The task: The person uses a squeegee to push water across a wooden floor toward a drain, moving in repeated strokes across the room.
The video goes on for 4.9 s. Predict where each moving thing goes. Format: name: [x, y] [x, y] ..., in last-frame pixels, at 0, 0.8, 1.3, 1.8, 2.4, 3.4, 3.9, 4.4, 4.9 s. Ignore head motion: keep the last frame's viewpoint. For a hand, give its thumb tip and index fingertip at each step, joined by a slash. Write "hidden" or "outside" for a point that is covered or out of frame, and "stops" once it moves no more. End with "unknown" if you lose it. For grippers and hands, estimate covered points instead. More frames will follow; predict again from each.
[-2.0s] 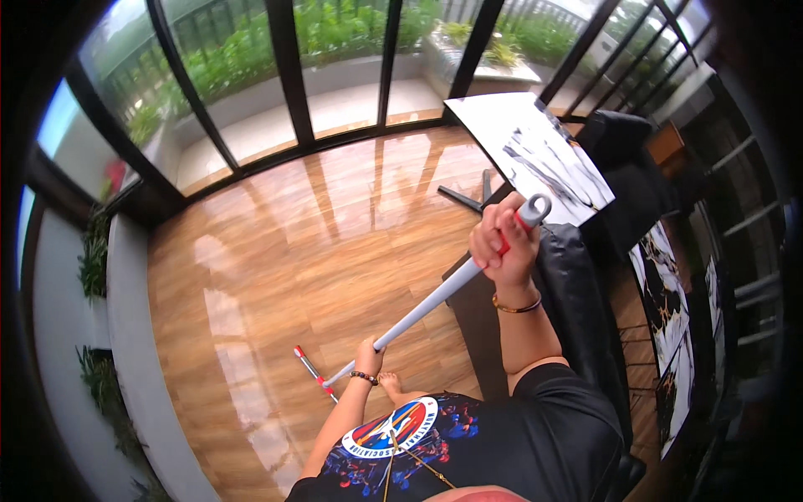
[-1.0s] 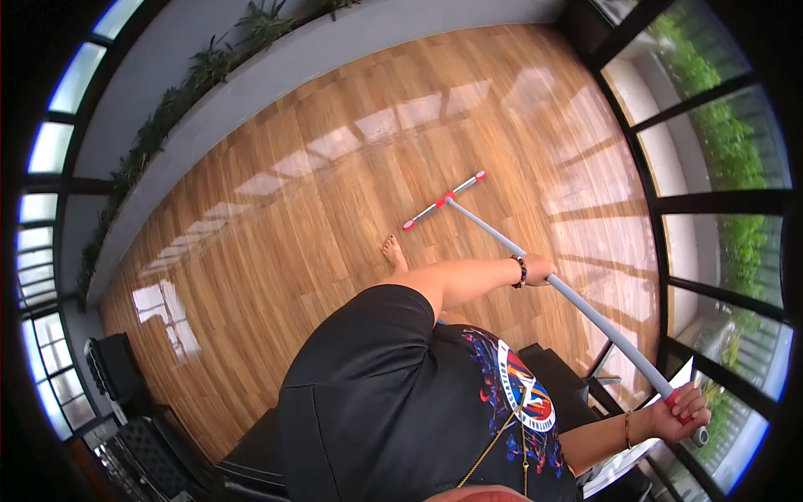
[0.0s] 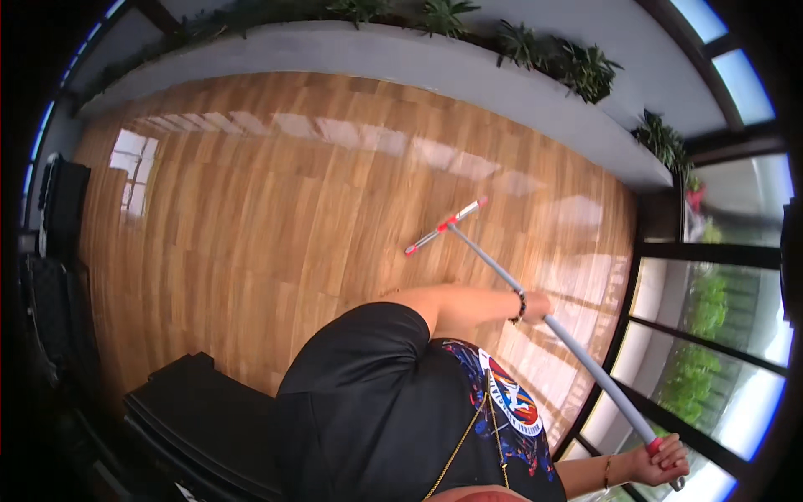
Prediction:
gray and red long-handled floor squeegee: [556, 326] [581, 194] [521, 140] [482, 126] [640, 228] [684, 349] [688, 303] [695, 345] [705, 282]
left hand: [538, 321]/[539, 318] [551, 206]/[550, 205] [497, 164]/[496, 163] [436, 139]/[427, 137] [588, 220]/[578, 217] [662, 354]/[663, 351] [664, 297]/[661, 295] [675, 349]/[675, 349] [687, 283]/[688, 280]
right hand: [687, 470]/[669, 468] [751, 289]/[738, 285] [684, 191]/[674, 204] [602, 167]/[600, 172] [717, 301]/[708, 303] [733, 426]/[730, 419] [719, 366]/[715, 366] [735, 404]/[732, 401] [745, 334]/[741, 334]

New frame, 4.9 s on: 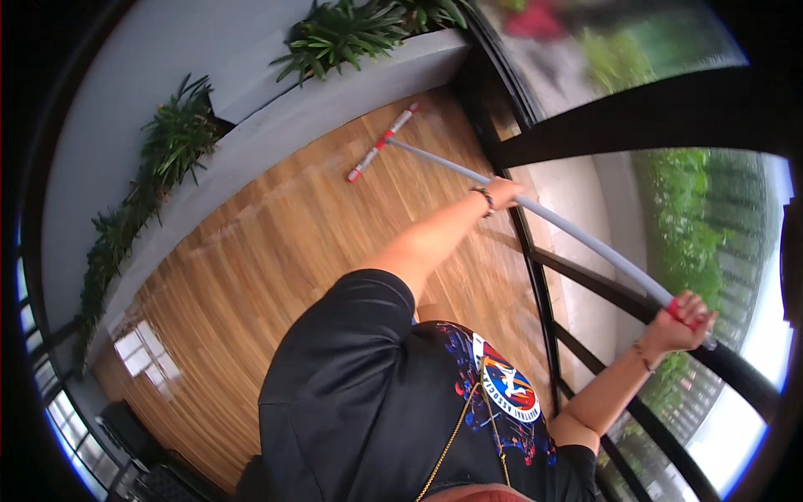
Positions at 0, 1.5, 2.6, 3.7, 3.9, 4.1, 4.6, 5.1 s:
gray and red long-handled floor squeegee: [532, 206] [465, 66] [539, 44] [466, 124] [394, 146] [285, 185] [179, 255] [136, 280]
left hand: [518, 203]/[517, 198] [468, 90]/[459, 89] [537, 68]/[532, 64] [464, 134]/[456, 142] [416, 141]/[412, 147] [326, 169]/[325, 170] [216, 225]/[219, 229] [169, 256]/[172, 259]

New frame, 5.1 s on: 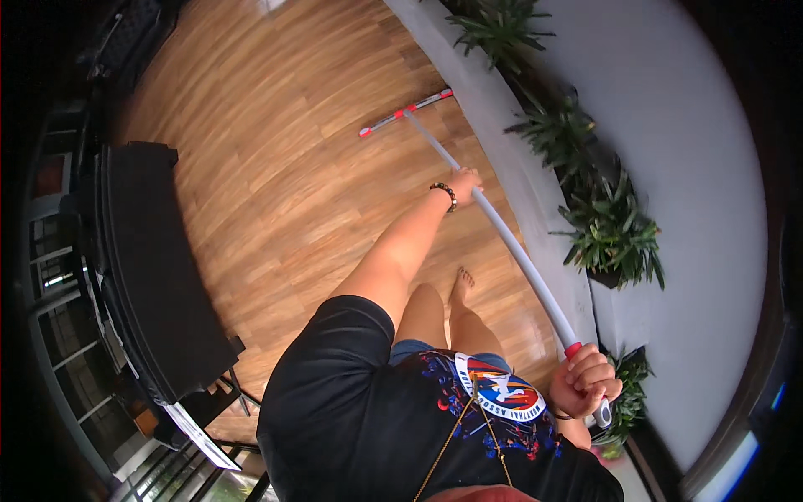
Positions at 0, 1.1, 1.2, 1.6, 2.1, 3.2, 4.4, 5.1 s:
gray and red long-handled floor squeegee: [484, 203] outside outside outside outside outside outside outside
left hand: [479, 191]/[475, 194] outside outside outside outside outside outside outside
right hand: [603, 390]/[591, 390] outside outside outside outside unknown

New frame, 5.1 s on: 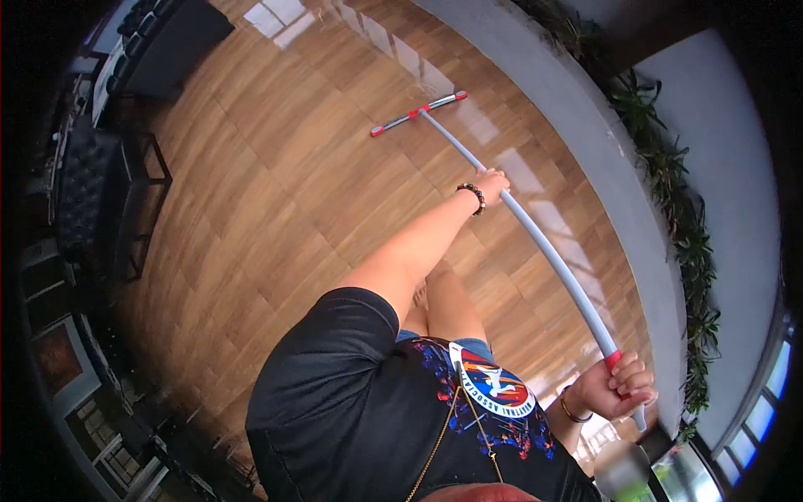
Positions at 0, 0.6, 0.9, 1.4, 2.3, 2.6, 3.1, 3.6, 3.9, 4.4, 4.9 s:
gray and red long-handled floor squeegee: [513, 206] [527, 89] [580, 184] [465, 19] [601, 224] [568, 109] [487, 47] [407, 86] [326, 20] outside outside
left hand: [504, 194]/[503, 194] [524, 111]/[527, 113] [563, 196]/[563, 197] [472, 46]/[476, 48] [582, 228]/[584, 232] [555, 130]/[557, 131] [492, 65]/[490, 63] [449, 128]/[437, 134] [375, 48]/[364, 56] [361, 10]/[355, 12] [412, 20]/[412, 24]
right hand: [652, 398]/[630, 396] [744, 215]/[730, 237] unknown

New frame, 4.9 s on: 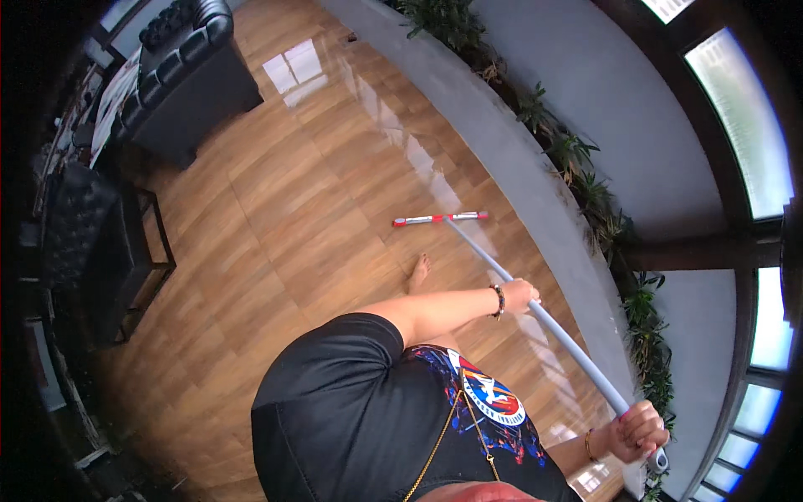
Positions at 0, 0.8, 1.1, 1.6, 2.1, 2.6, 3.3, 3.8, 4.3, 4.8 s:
gray and red long-handled floor squeegee: [543, 315] [500, 122] [449, 154] [325, 84] [254, 83] [276, 30] [292, 4] [292, 0] [321, 74] [375, 35]
left hand: [534, 305]/[532, 306] [483, 145]/[476, 145] [454, 195]/[439, 201] [362, 102]/[352, 108] [309, 107]/[301, 113] [312, 55]/[307, 58] [319, 29]/[313, 29] [313, 34]/[313, 33] [327, 123]/[338, 124] [389, 75]/[388, 75]
right hand: [655, 448]/[641, 444] [606, 165]/[608, 179] [655, 119]/[642, 146] [269, 85]/[289, 82] [169, 61]/[184, 56] [216, 13]/[229, 7] outside outside outside outside

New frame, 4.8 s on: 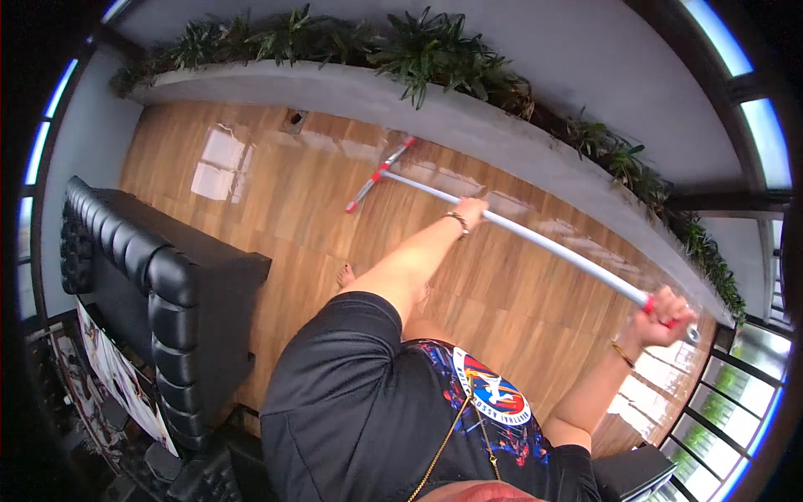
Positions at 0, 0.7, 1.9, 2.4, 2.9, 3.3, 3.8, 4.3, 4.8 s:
gray and red long-handled floor squeegee: [498, 220] [582, 268] [346, 157] [312, 148] [276, 136] [244, 136] [220, 72] [189, 43] [212, 71]
left hand: [486, 218]/[483, 215] [568, 273]/[566, 265] [364, 169]/[361, 167] [329, 157]/[331, 158] [321, 145]/[321, 141] [294, 149]/[290, 148] [261, 88]/[258, 90] [222, 48]/[224, 55] [245, 85]/[246, 86]
right hand: [695, 314]/[674, 323] [741, 380]/[724, 384] [525, 189]/[503, 208] [427, 157]/[424, 178] outside/[525, 74] unknown

